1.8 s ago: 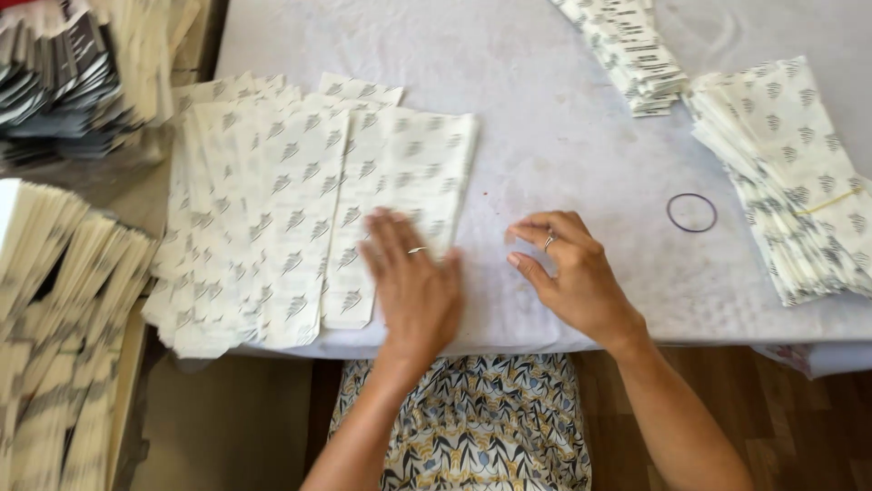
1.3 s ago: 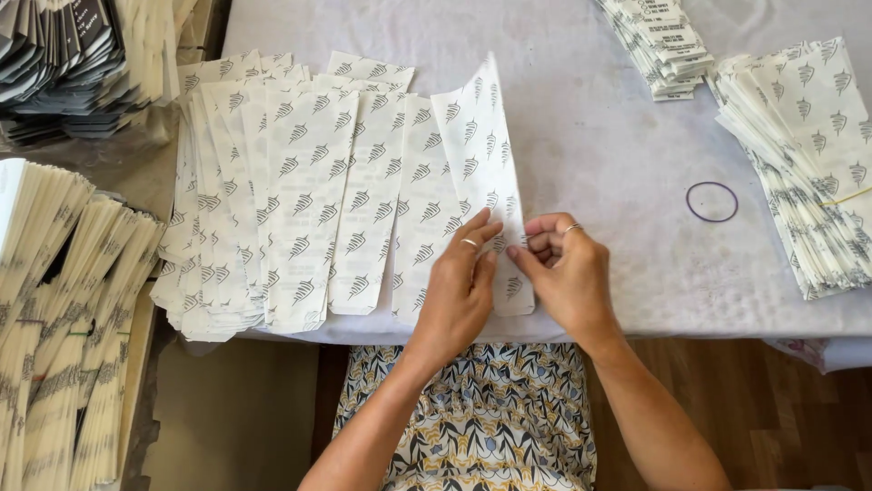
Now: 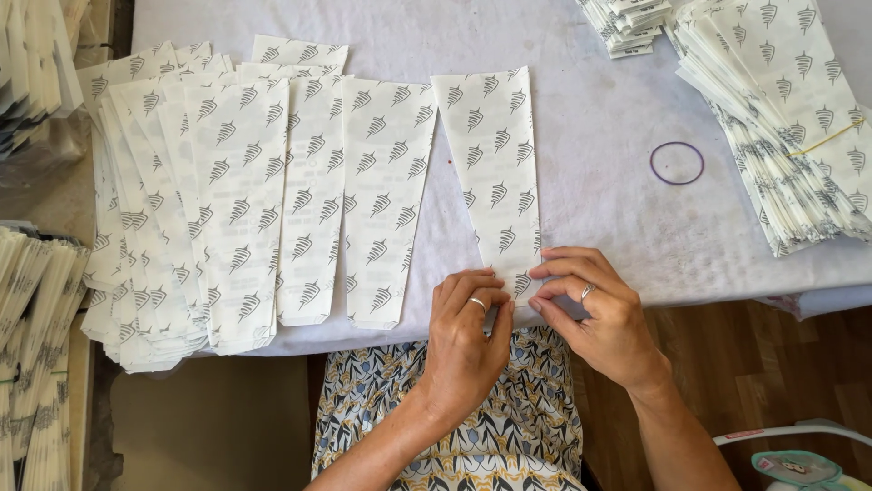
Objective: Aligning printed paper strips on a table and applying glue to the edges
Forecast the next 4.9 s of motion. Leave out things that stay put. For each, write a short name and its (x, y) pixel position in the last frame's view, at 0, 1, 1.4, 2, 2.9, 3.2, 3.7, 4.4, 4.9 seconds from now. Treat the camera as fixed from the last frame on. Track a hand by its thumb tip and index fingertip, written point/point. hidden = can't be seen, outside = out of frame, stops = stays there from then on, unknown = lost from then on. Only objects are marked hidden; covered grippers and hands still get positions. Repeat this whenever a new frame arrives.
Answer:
leaf-printed paper strip: (496, 184) (508, 177) (504, 180) (503, 181) (629, 181) stops
leaf-printed paper strip: (383, 198) (383, 198) (383, 198) (383, 198) (447, 194) (454, 193) (461, 193) (482, 194) (483, 194)
left hand: (511, 300)/(508, 297) (528, 298)/(513, 292) (521, 299)/(514, 289) (526, 299)/(517, 294) (451, 296)/(438, 256) (488, 329)/(474, 296) (477, 318)/(480, 318) (491, 313)/(478, 311) (467, 311)/(473, 284)
right hand: (534, 297)/(540, 298) (545, 287)/(557, 274) (537, 294)/(554, 279) (537, 284)/(546, 265) (521, 302)/(522, 283) (495, 327)/(490, 298) (510, 314)/(505, 307) (508, 307)/(513, 310) (531, 306)/(530, 289)

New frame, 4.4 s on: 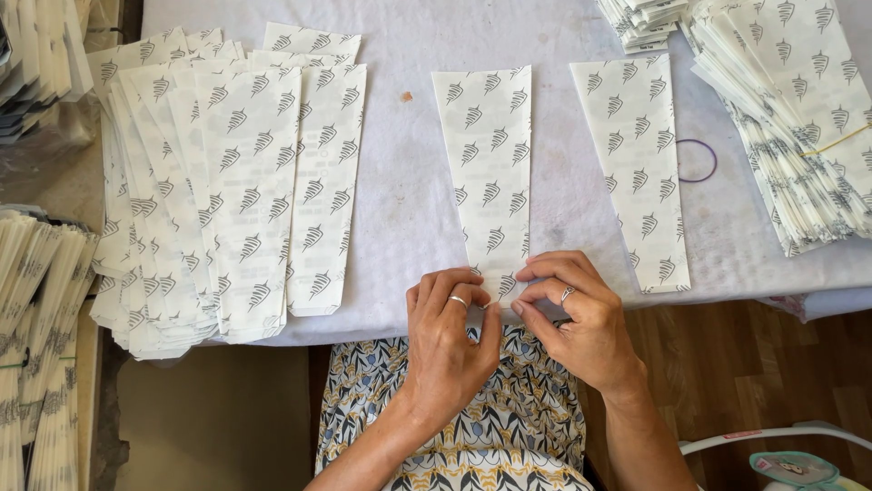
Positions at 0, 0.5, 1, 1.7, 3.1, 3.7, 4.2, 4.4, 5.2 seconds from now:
leaf-printed paper strip: (639, 175) (639, 175) (639, 175) (649, 169) (685, 171) stops
leaf-printed paper strip: (490, 184) (492, 185) (520, 177) (585, 169) (616, 172) stops
leaf-printed paper strip: (324, 188) (324, 188) (324, 188) (324, 188) (324, 188) (357, 190) (360, 175) (358, 176) (426, 188)
left hand: (499, 304)/(485, 301) (474, 302)/(480, 274) (497, 297)/(509, 258) (593, 291)/(587, 254) (475, 236)/(464, 194) (425, 225)/(405, 190) (384, 244)/(340, 210) (368, 264)/(343, 248) (411, 278)/(410, 247)
right hand: (516, 297)/(521, 301) (539, 298)/(538, 280) (541, 280)/(548, 272) (653, 234)/(691, 228) (696, 236)/(715, 242) (712, 231)/(730, 232) (446, 271)/(453, 249) (412, 276)/(421, 250) (430, 249)/(439, 226)

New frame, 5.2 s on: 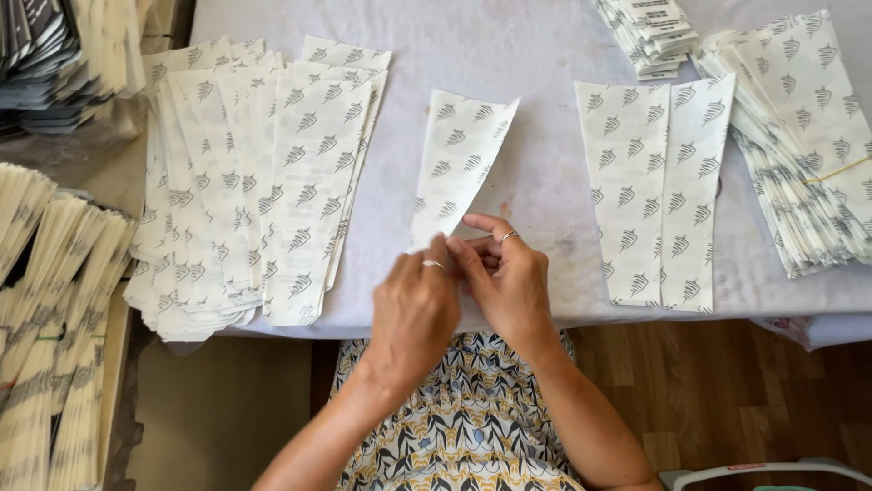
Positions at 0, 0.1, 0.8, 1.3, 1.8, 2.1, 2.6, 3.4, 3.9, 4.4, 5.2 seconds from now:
leaf-printed paper strip: (627, 191) (627, 191) (627, 191) (627, 191) (627, 191) (627, 191) (646, 188) (643, 190) (636, 195) stops
leaf-printed paper strip: (454, 191) (455, 189) (580, 186) (576, 183) (582, 182) (580, 181) (586, 185) (589, 184) (579, 192) stops
small bunch of leaf-printed paper strips: (313, 191) (313, 191) (313, 191) (313, 191) (313, 191) (313, 191) (313, 191) (313, 191) (313, 191) (316, 187) (381, 184)
left hand: (437, 272)/(437, 244) (478, 282)/(472, 252) (582, 309)/(575, 290) (577, 310)/(583, 303) (585, 297)/(578, 302) (589, 293)/(581, 282) (568, 303)/(585, 280) (587, 304)/(588, 276) (370, 237)/(339, 208) (330, 251)/(240, 218) (371, 236)/(355, 224)
right hand: (456, 247)/(464, 226) (477, 239)/(484, 218) (611, 229)/(607, 222) (603, 298)/(603, 295) (605, 295)/(609, 300) (603, 294)/(612, 295) (659, 280)/(686, 263) (667, 282)/(692, 263) (692, 275)/(717, 253) (677, 256)/(728, 227) (711, 241)/(747, 212)

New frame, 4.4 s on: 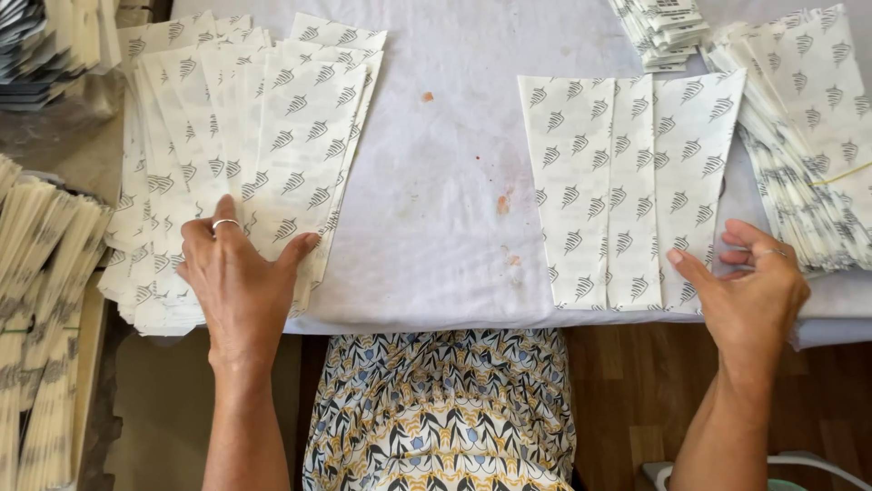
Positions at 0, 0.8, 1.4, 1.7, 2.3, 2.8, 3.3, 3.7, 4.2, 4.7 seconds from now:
leaf-printed paper strip: hidden (448, 170) (517, 151) (499, 149) (507, 177) (510, 191) stops
small bunch of leaf-printed paper strips: (302, 175) (370, 173) (422, 166) (405, 166) (263, 171) (272, 177) stops
left hand: (317, 242)/(221, 206) (359, 229)/(343, 215) (413, 248)/(400, 241) (393, 248)/(383, 240) (292, 229)/(256, 219) (516, 318)/(509, 293) (517, 304)/(509, 306) (505, 302)/(506, 296) (508, 299)/(507, 284) (502, 305)/(511, 287)
right hand: (675, 255)/(728, 228) (709, 242)/(748, 213) (490, 252)/(503, 217) (456, 253)/(470, 221) (540, 240)/(540, 226) (555, 286)/(555, 273) (529, 300)/(527, 304) (528, 298)/(534, 300) (530, 299)/(533, 300) (531, 298)/(532, 293)

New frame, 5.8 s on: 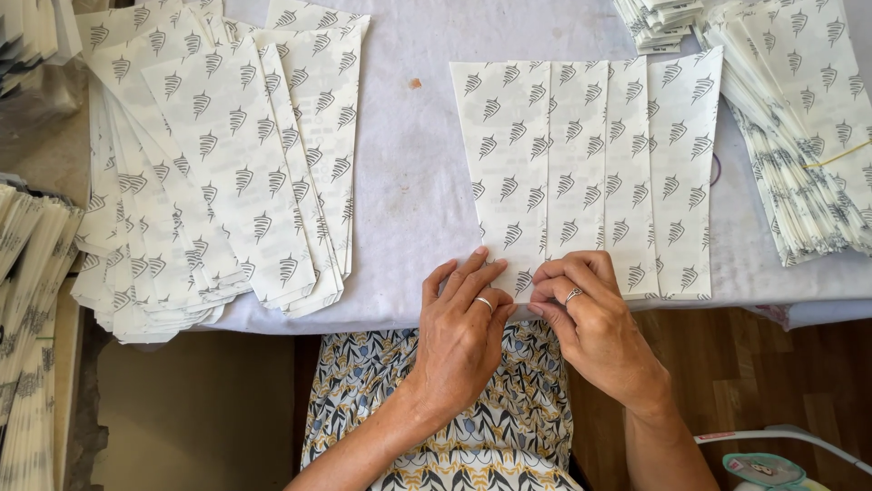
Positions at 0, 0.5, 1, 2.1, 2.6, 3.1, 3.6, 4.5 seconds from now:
leaf-printed paper strip: hidden hidden hidden hidden hidden (382, 129) (448, 193) (420, 210)
small bunch of leaf-printed paper strips: (241, 175) (241, 175) (231, 179) (238, 181) (239, 175) (308, 141) (380, 165) (212, 181)
left hand: (508, 299)/(506, 305) (498, 300)/(507, 293) (335, 229)/(263, 201) (307, 217)/(218, 195) (245, 210)/(193, 201) (294, 209)/(275, 202) (358, 220)/(341, 201) (395, 240)/(345, 218)
right hand: (535, 299)/(538, 301) (527, 295)/(528, 294) (530, 297)/(521, 294) (531, 300)/(521, 297) (532, 302)/(523, 298) (493, 293)/(498, 255) (466, 217)/(482, 202) (447, 224)/(478, 187)

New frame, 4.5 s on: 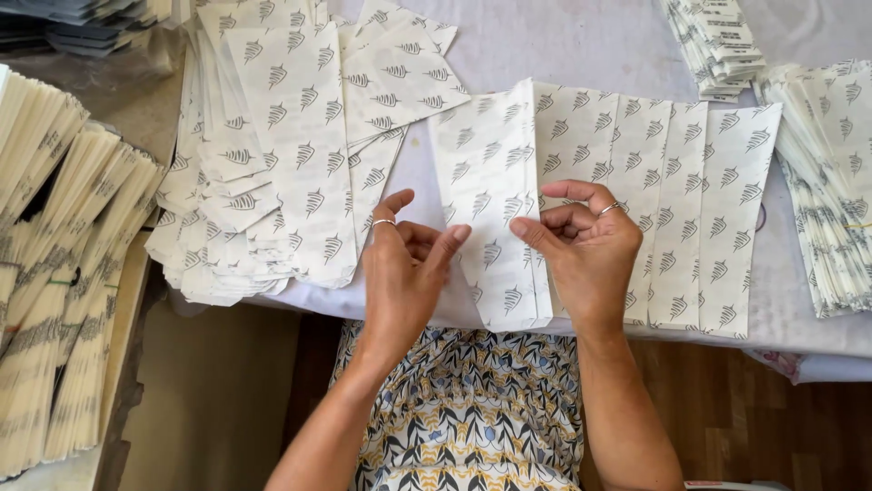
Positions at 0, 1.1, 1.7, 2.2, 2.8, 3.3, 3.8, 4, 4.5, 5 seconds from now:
leaf-printed paper strip: (540, 205) (527, 191) (527, 188) (527, 187) (520, 188) stops
leaf-printed paper strip: (490, 202) (453, 173) (453, 173) (453, 173) (446, 181) (447, 180) (450, 178) (462, 181) (457, 183) (455, 184)
left hand: (463, 227)/(413, 200) (513, 316)/(508, 304) (512, 313)/(509, 312) (504, 298)/(498, 303) (445, 306)/(440, 285) (432, 301)/(433, 294) (444, 294)/(435, 294) stops
right hand: (511, 219)/(545, 188) (536, 212)/(559, 196) (519, 314)/(521, 308) (520, 299)/(525, 300) (523, 299)/(517, 295) (450, 304)/(448, 294) (461, 293)/(460, 300) (460, 296)/(460, 303) (455, 294)/(461, 300) (450, 294)/(455, 293)

